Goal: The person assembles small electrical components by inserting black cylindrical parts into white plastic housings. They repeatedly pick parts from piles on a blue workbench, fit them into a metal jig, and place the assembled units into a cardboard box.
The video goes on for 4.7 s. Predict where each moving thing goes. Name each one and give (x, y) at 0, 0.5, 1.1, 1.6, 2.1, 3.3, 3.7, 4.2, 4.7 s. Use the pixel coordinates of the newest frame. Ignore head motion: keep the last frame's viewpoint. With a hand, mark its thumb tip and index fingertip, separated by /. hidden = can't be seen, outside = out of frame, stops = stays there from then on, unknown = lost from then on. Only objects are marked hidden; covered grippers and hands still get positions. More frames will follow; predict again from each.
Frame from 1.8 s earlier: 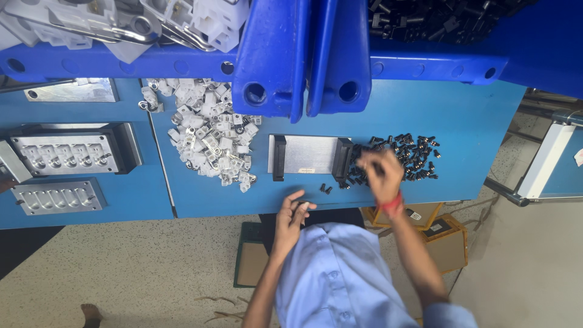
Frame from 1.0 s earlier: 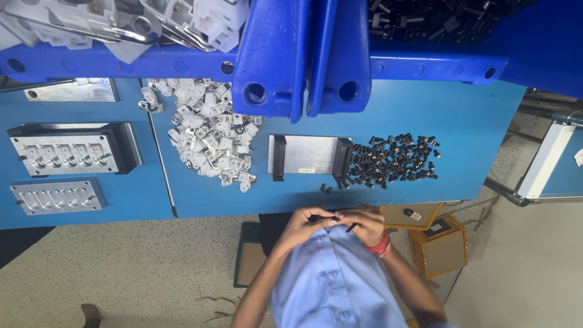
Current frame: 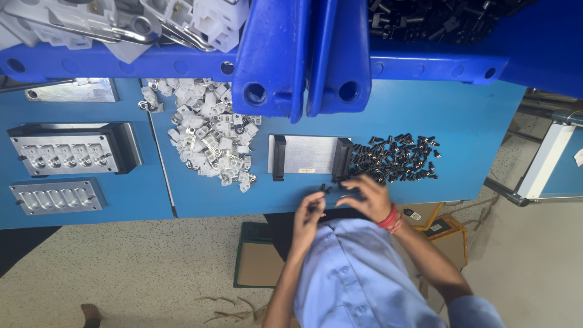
thin metal tweezers: hidden hidden hidden hidden (357, 220) (332, 218) (348, 222) hidden hidden
left hand: (323, 205)/(323, 195) (305, 215)/(307, 209) (289, 217)/(291, 207) (329, 222)/(332, 213) (347, 222)/(342, 212) (325, 217)/(325, 204) (340, 223)/(336, 198) (444, 171)/(449, 134) unknown
right hand: (343, 195)/(347, 181) (356, 97)/(364, 92) (354, 101)/(363, 95) (336, 223)/(334, 218) (349, 224)/(345, 214) (334, 220)/(331, 210) (347, 224)/(342, 217) (349, 207)/(351, 192) (376, 171)/(379, 164)

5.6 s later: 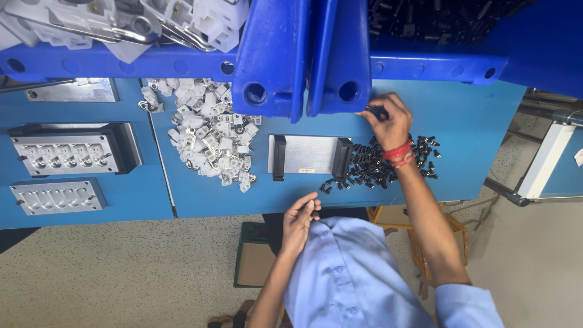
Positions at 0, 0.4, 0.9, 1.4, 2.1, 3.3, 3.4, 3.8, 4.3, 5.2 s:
thin metal tweezers: hidden (321, 224) (359, 235) (348, 234) (330, 234) hidden hidden (324, 227) (338, 236) (340, 230)
left hand: (310, 205)/(315, 195) (312, 207)/(314, 207) (341, 230)/(338, 225) (307, 210)/(309, 198) (319, 218)/(318, 213) (307, 226)/(312, 217) (308, 226)/(310, 217) (313, 223)/(319, 214) (328, 237)/(326, 229) (322, 223)/(325, 213)
right hand: (360, 109)/(368, 104) (325, 214)/(321, 211) (343, 234)/(344, 223) (367, 153)/(371, 145) (328, 225)/(327, 221) (331, 103)/(337, 100) (335, 112)/(337, 109) (324, 227)/(325, 220) (333, 236)/(335, 229) (362, 102)/(361, 95)

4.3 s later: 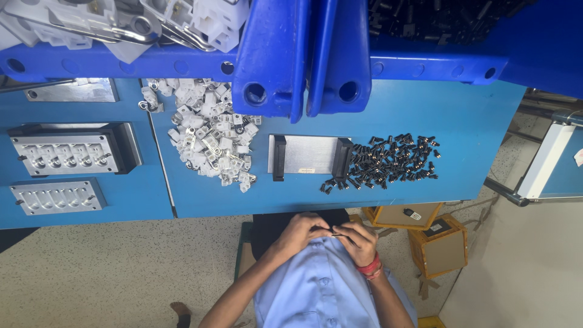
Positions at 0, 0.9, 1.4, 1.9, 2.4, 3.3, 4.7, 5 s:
thin metal tweezers: (339, 235) (342, 229) (344, 225) (346, 216) hidden hidden hidden (333, 119)
left hand: (329, 236)/(327, 228) (324, 222)/(326, 212) (317, 217)/(324, 214) (342, 221)/(336, 209) (505, 25)/outside (465, 55)/(492, 17) (304, 233)/(308, 230) (292, 226)/(297, 225)
right hand: (335, 235)/(336, 228) (363, 99)/(362, 92) (345, 214)/(337, 209) (337, 217)/(340, 208) (352, 117)/(356, 106) (348, 95)/(345, 89) (341, 83)/(343, 91) (326, 121)/(327, 114)

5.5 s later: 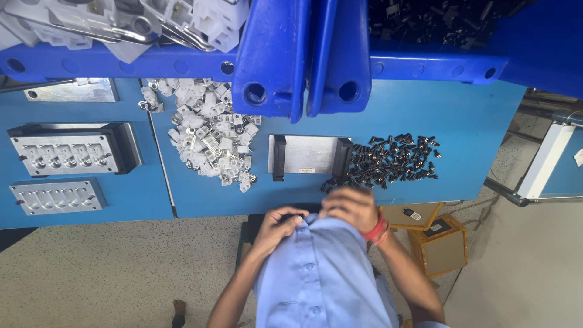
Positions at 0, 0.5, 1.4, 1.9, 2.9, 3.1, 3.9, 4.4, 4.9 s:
thin metal tweezers: (345, 178) (356, 235) (326, 239) (308, 242) hidden hidden (328, 238) (344, 237) (342, 226)
left hand: (302, 221)/(306, 216) (346, 236)/(344, 234) (313, 242)/(314, 233) (297, 243)/(299, 231) (330, 222)/(331, 212) (317, 226)/(323, 216) (315, 226)/(317, 223) (333, 237)/(330, 221) (317, 219)/(320, 211)
right hand: (326, 210)/(327, 203) (349, 241)/(350, 230) (289, 126)/(293, 118) (304, 246)/(305, 240) (340, 215)/(342, 200) (351, 162)/(354, 156) (328, 233)/(323, 227) (335, 240)/(332, 229) (362, 128)/(366, 119)

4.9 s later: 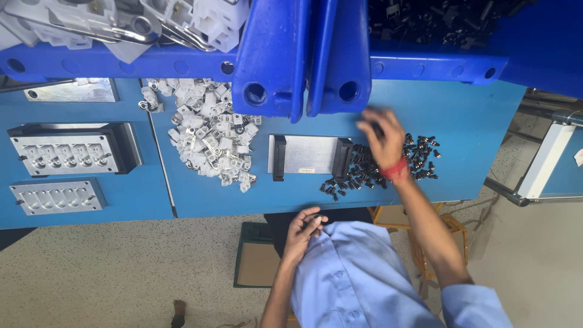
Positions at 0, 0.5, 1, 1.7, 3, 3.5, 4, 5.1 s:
thin metal tweezers: (341, 226) (339, 213) (354, 236) hidden hidden hidden hidden (348, 241)
left hand: (317, 219)/(320, 211) (315, 217)/(320, 213) (337, 230)/(337, 228) (309, 219)/(313, 215) (311, 207)/(311, 197) (304, 213)/(310, 204) (312, 222)/(315, 215) (338, 237)/(328, 231)
right hand: (361, 127)/(366, 118) (341, 198)/(336, 198) (340, 235)/(343, 225) (355, 169)/(357, 159) (324, 200)/(330, 187) (357, 127)/(360, 120) (349, 98)/(351, 88) (330, 242)/(330, 228)

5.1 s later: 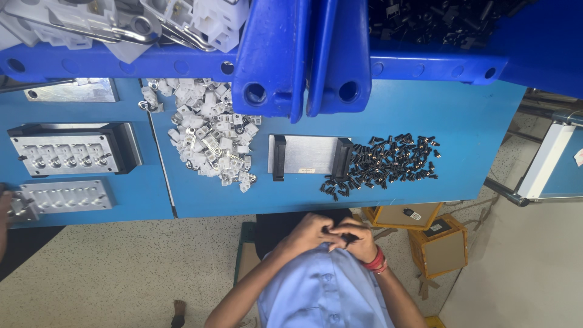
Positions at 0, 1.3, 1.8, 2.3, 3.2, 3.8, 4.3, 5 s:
slotted metal jig plate: (67, 197) (67, 197) (67, 197) (67, 197) (67, 197) (98, 192) (311, 174) (314, 163)
thin metal tweezers: (349, 240) (326, 227) (336, 225) (308, 230) (247, 241) (273, 217) (346, 212) (344, 202)
left hand: (339, 236)/(329, 229) (317, 223)/(315, 208) (329, 225)/(328, 206) (303, 214)/(306, 205) (246, 231)/(247, 232) (143, 211)/(128, 178) (338, 199)/(345, 163) (252, 170)/(237, 156)
right hand: (331, 241)/(331, 227) (323, 227)/(325, 219) (329, 230)/(329, 218) (355, 117)/(357, 111) (251, 237)/(244, 232) (271, 222)/(274, 213) (341, 215)/(344, 209) (339, 204)/(336, 199)

